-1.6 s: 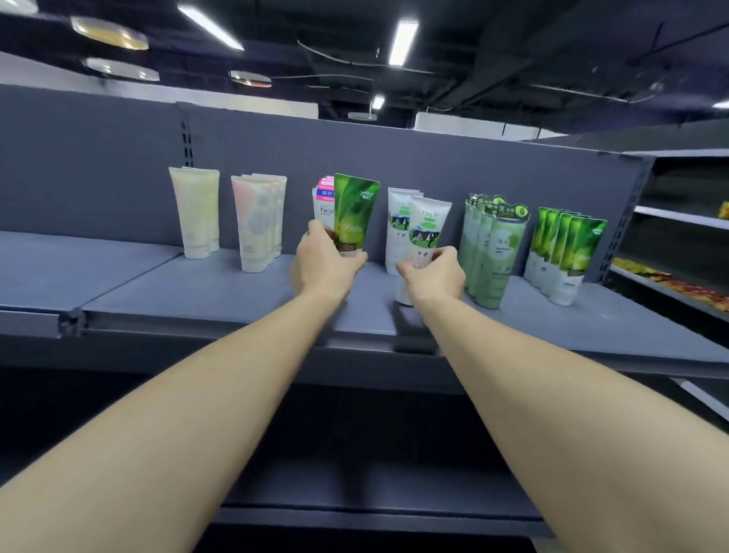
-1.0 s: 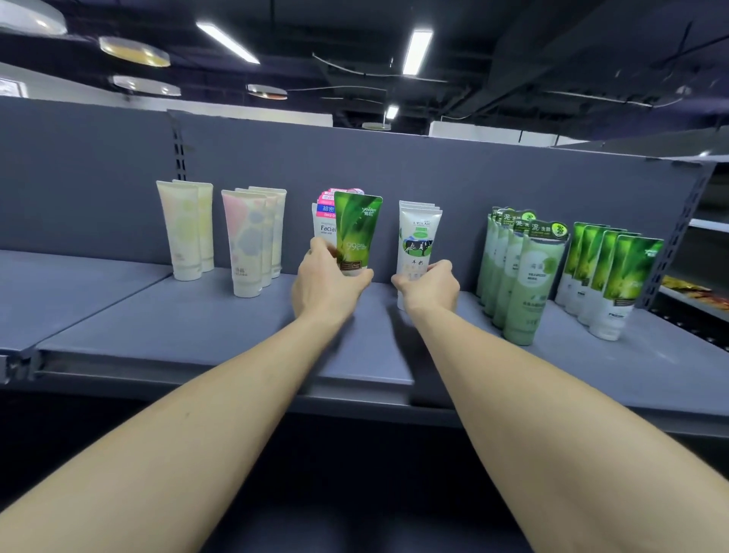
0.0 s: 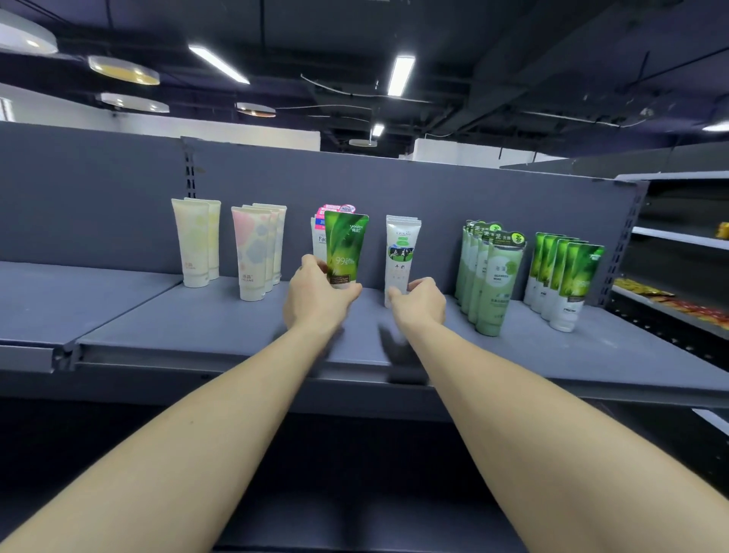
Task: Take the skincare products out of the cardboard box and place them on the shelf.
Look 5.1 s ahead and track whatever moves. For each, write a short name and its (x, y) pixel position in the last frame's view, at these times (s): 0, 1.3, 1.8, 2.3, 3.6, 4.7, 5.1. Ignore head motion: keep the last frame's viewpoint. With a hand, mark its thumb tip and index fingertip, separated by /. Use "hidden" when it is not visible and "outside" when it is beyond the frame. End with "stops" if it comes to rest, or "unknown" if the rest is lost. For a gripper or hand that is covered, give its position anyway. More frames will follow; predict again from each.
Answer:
green and white aloe tube: (343, 258) (630, 308) (646, 296) (630, 290) (676, 326) hidden hidden
left hand: (356, 284)/(325, 271) (598, 326)/(556, 313) (618, 317)/(582, 308) (605, 313)/(571, 303) outside/(461, 537) outside outside
right hand: (395, 287)/(412, 288) (622, 321)/(619, 321) (626, 303)/(622, 301) (621, 300)/(614, 301) (544, 542)/(552, 505) outside outside

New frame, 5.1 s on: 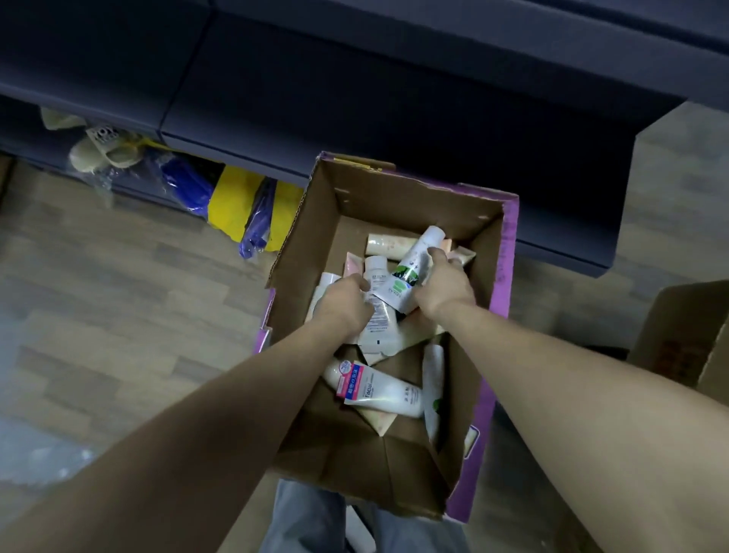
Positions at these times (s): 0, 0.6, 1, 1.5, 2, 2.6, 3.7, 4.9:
pink and blue pastel tube: (352, 271) (355, 287) (355, 305) (356, 308) (357, 314) (360, 298) (353, 250) hidden
white tube with cow picture: (410, 270) (401, 277) (383, 259) (399, 264) (413, 286) (395, 289) (422, 275) hidden
left hand: (369, 301)/(366, 285) (360, 293)/(342, 267) (360, 305)/(345, 276) (353, 324)/(348, 279) (359, 317)/(345, 297) (354, 303)/(369, 298) (364, 312)/(327, 272) unknown
right hand: (417, 293)/(429, 249) (420, 266)/(410, 244) (406, 268)/(399, 240) (400, 277)/(416, 272) (405, 296)/(432, 294) (393, 305)/(411, 296) (400, 306)/(437, 287) unknown

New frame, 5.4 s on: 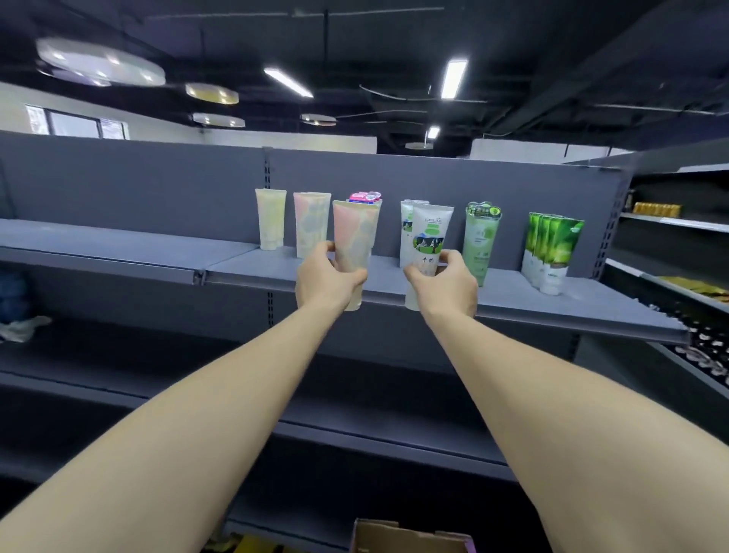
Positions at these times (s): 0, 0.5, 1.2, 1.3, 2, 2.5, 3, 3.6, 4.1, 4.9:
pink and blue pastel tube: (353, 249) (351, 226) (358, 226) (359, 226) (352, 228) (318, 226) (302, 224) stops
white tube with cow picture: (426, 251) (415, 237) stops
left hand: (366, 270)/(340, 245) (358, 242)/(338, 224) (363, 240)/(347, 225) (364, 241)/(347, 225) (359, 241)/(339, 227) (324, 239)/(304, 226) (307, 238)/(291, 229) (309, 239)/(292, 230) (306, 248)/(298, 245) (385, 435)/(380, 433)
right hand: (413, 261)/(432, 256) (403, 246)/(420, 242) (398, 246)/(417, 246) (398, 246)/(417, 247) (397, 245)/(425, 245) (369, 246)/(376, 254) (352, 240)/(359, 247) (354, 243)/(361, 251) (375, 255)/(378, 262) (431, 427)/(444, 419)

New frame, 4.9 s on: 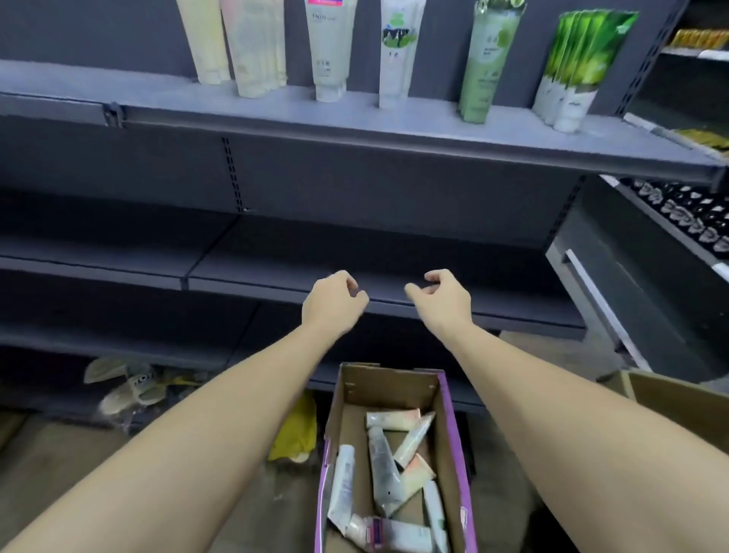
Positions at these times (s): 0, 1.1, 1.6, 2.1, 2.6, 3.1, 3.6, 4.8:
white facial wash tube with pink and blue label: (384, 470) (384, 470) (386, 471) (376, 445) (366, 449) (368, 446) (376, 454) (391, 303)
white tube with cow picture: (435, 515) (435, 515) (431, 498) (393, 479) (396, 497) (414, 454) (416, 455) (444, 313)
left hand: (362, 291)/(357, 289) (372, 455)/(386, 435) (374, 462)/(389, 445) (384, 441)/(369, 438) (371, 435)/(366, 446) (377, 452)/(355, 441) (385, 467)/(366, 452) (405, 326)/(375, 306)
right hand: (411, 281)/(425, 273) (415, 486)/(428, 486) (427, 499)/(429, 487) (414, 478)/(410, 475) (407, 506)/(415, 483) (418, 474)/(425, 475) (410, 479)/(423, 478) (426, 333)/(444, 329)

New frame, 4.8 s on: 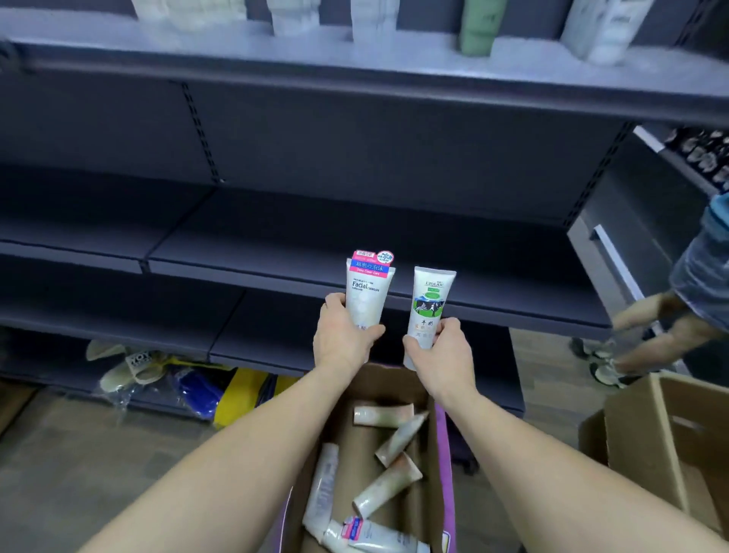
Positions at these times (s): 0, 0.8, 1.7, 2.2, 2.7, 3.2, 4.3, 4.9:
white facial wash tube with pink and blue label: (367, 299) outside outside outside outside outside outside outside
white tube with cow picture: (427, 314) outside outside outside outside stops
left hand: (384, 326)/(349, 301) (381, 10)/outside outside outside outside outside (271, 104)/(278, 100) (340, 334)/(343, 317)
right hand: (408, 336)/(430, 332) (426, 33)/(464, 26) outside (345, 10)/(381, 5) outside outside/(342, 4) (376, 109)/(385, 128) (383, 321)/(404, 317)

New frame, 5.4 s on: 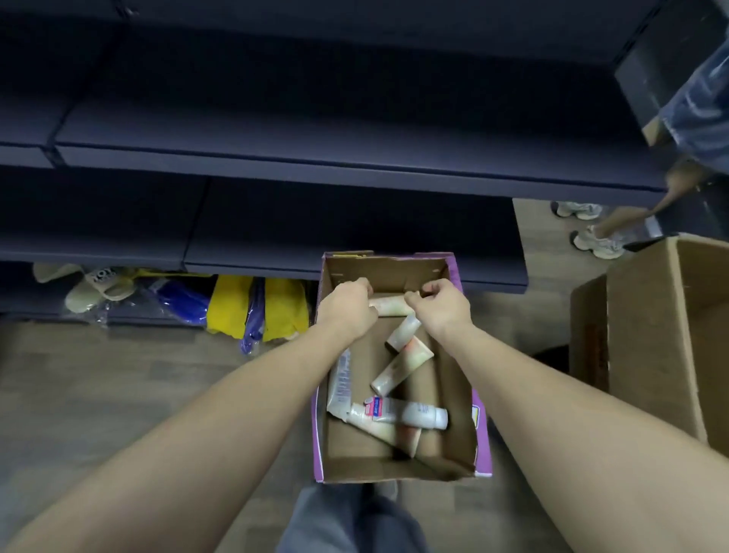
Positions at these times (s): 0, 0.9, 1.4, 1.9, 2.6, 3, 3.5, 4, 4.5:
yellow and orange pastel tube: (402, 366) (410, 356) (402, 355) (375, 326) (386, 277) (360, 230) (108, 26) hidden hidden
white facial wash tube with pink and blue label: (407, 413) (400, 407) (397, 404) (416, 369) (449, 283) (456, 233) (345, 84) hidden hidden
left hand: (369, 303)/(368, 290) (401, 384)/(392, 364) (386, 377)/(378, 359) (378, 354)/(355, 341) (391, 319)/(366, 303) (379, 271)/(335, 256) (194, 133)/(114, 108) unknown
right hand: (408, 290)/(422, 287) (408, 415)/(410, 391) (404, 426)/(420, 397) (398, 382)/(422, 385) (430, 320)/(456, 302) (420, 267)/(463, 233) (295, 152)/(378, 127) unknown

